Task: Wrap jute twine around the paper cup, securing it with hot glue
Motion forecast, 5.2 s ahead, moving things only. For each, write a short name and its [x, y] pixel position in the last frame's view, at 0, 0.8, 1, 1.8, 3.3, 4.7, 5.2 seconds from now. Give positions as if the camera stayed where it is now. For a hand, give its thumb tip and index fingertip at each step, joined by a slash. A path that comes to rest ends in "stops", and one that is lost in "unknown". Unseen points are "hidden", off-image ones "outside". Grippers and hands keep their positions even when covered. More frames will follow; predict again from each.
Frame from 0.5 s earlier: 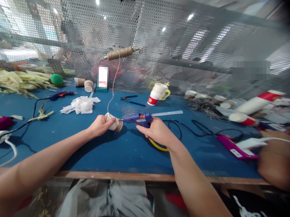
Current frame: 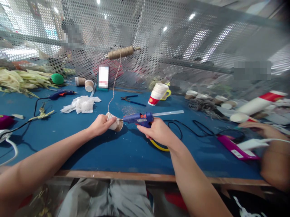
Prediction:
white paper cup partly wrapped in twine: [115, 123] [115, 123] [115, 123] [116, 124] [116, 124] [122, 130] [121, 127]
blue hot glue gun: [141, 119] [141, 119] [141, 117] [143, 117] [142, 117] [143, 110] [143, 110]
jute twine from a spool: [113, 89] [113, 89] [114, 89] [115, 88] [117, 88] [117, 88] [123, 88]
left hand: [116, 117]/[113, 127] [116, 118]/[112, 128] [118, 119]/[111, 128] [118, 120]/[112, 129] [117, 119]/[112, 129] [122, 126]/[114, 135] [122, 120]/[121, 130]
right hand: [137, 126]/[143, 132] [138, 126]/[144, 131] [137, 125]/[142, 130] [138, 125]/[144, 131] [138, 125]/[145, 131] [113, 117]/[111, 117] [126, 111]/[126, 112]

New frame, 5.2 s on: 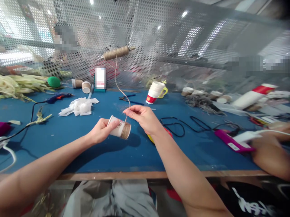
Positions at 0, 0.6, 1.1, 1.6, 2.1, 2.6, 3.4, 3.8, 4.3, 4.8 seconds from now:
white paper cup partly wrapped in twine: [120, 128] [120, 128] [120, 127] [118, 123] [116, 121] [116, 121] [117, 122] [117, 121] [120, 125] [121, 125]
jute twine from a spool: [120, 89] [122, 89] [120, 89] [117, 87] [115, 87] [114, 87] [114, 87] [114, 87] [119, 88] [122, 88]
left hand: [120, 120]/[120, 131] [118, 124]/[111, 136] [118, 127]/[112, 138] [117, 127]/[116, 134] [118, 115]/[121, 117] [118, 116]/[121, 118] [120, 118]/[122, 120] [120, 117]/[122, 119] [121, 127]/[117, 132] [122, 127]/[120, 130]
right hand: [124, 112]/[124, 112] [122, 115]/[122, 116] [121, 116]/[121, 118] [127, 121]/[122, 117] [123, 122]/[122, 112] [121, 123]/[120, 111] [122, 122]/[121, 113] [121, 123]/[120, 113] [122, 115]/[122, 116] [122, 115]/[123, 117]

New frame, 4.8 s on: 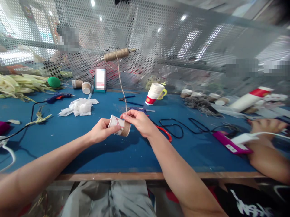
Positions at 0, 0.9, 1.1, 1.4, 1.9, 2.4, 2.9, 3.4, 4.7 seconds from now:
white paper cup partly wrapped in twine: [120, 126] [120, 126] [120, 126] [120, 126] [119, 126] [116, 120] [114, 120] [111, 121] hidden
blue hot glue gun: [141, 111] [141, 111] [141, 111] [141, 111] [141, 111] [141, 111] [141, 111] [141, 111] [135, 115]
jute twine from a spool: [122, 89] [123, 89] [122, 89] [122, 89] [121, 88] [117, 85] [114, 86] [112, 87] hidden
left hand: [121, 128]/[120, 131] [121, 126]/[121, 129] [121, 127]/[120, 131] [121, 128]/[119, 132] [124, 129]/[120, 130] [120, 125]/[119, 125] [121, 114]/[117, 117] [116, 116]/[114, 120] unknown
right hand: [122, 116]/[123, 118] [124, 115]/[124, 117] [122, 116]/[124, 119] [121, 117]/[123, 120] [121, 116]/[124, 119] [122, 116]/[120, 117] [120, 118]/[119, 115] [114, 122]/[114, 117] [131, 123]/[132, 125]

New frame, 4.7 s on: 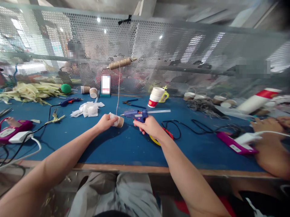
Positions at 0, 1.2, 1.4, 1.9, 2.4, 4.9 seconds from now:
blue hot glue gun: [137, 115] [135, 119] [134, 120] [134, 120] [133, 121] [136, 116]
right hand: [133, 122]/[135, 124] [133, 126]/[136, 130] [133, 126]/[137, 131] [133, 126]/[137, 131] [133, 126]/[135, 130] [133, 123]/[138, 128]

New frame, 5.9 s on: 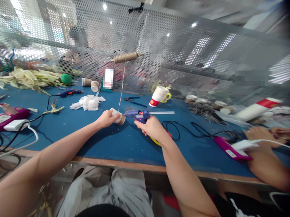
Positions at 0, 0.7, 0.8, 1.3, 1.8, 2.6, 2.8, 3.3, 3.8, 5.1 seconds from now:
white paper cup partly wrapped in twine: [118, 117] [118, 117] [118, 117] [118, 116] [118, 116] [122, 118] [123, 120] [124, 120] [125, 120] [123, 116]
blue hot glue gun: [139, 115] [139, 116] [139, 116] [146, 109] [144, 108] hidden hidden hidden hidden [147, 111]
jute twine from a spool: [122, 87] [122, 88] [122, 87] [122, 87] [122, 85] [130, 87] [131, 88] [130, 88] [130, 88] [128, 86]
left hand: [120, 115]/[117, 120] [119, 115]/[117, 119] [119, 115]/[117, 119] [120, 114]/[118, 118] [120, 113]/[118, 118] [125, 114]/[123, 119] [125, 115]/[123, 120] [127, 118]/[123, 123] [126, 119]/[123, 123] [125, 117]/[125, 120]
right hand: [135, 121]/[140, 127] [135, 123]/[140, 129] [135, 123]/[139, 130] [141, 115]/[141, 115] [141, 109]/[142, 114] [129, 108]/[130, 109] [128, 109]/[129, 110] [128, 110]/[129, 112] [127, 111]/[129, 113] [130, 114]/[127, 113]

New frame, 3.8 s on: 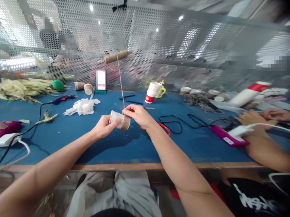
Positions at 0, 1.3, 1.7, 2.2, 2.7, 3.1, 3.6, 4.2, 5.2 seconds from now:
white paper cup partly wrapped in twine: [120, 121] [118, 117] [116, 120] [115, 120] [119, 122] [120, 124] [127, 139] [119, 122] [116, 122]
left hand: [121, 120]/[119, 124] [120, 118]/[120, 121] [119, 118]/[121, 117] [118, 119]/[119, 119] [123, 125]/[122, 124] [125, 128]/[124, 125] [127, 141]/[127, 139] [123, 125]/[122, 126] [119, 121]/[119, 123]
right hand: [122, 111]/[124, 113] [124, 114]/[121, 113] [120, 121]/[119, 113] [119, 123]/[117, 114] [119, 90]/[119, 95] [120, 86]/[116, 83] [121, 135]/[119, 135] [121, 115]/[117, 117] unknown

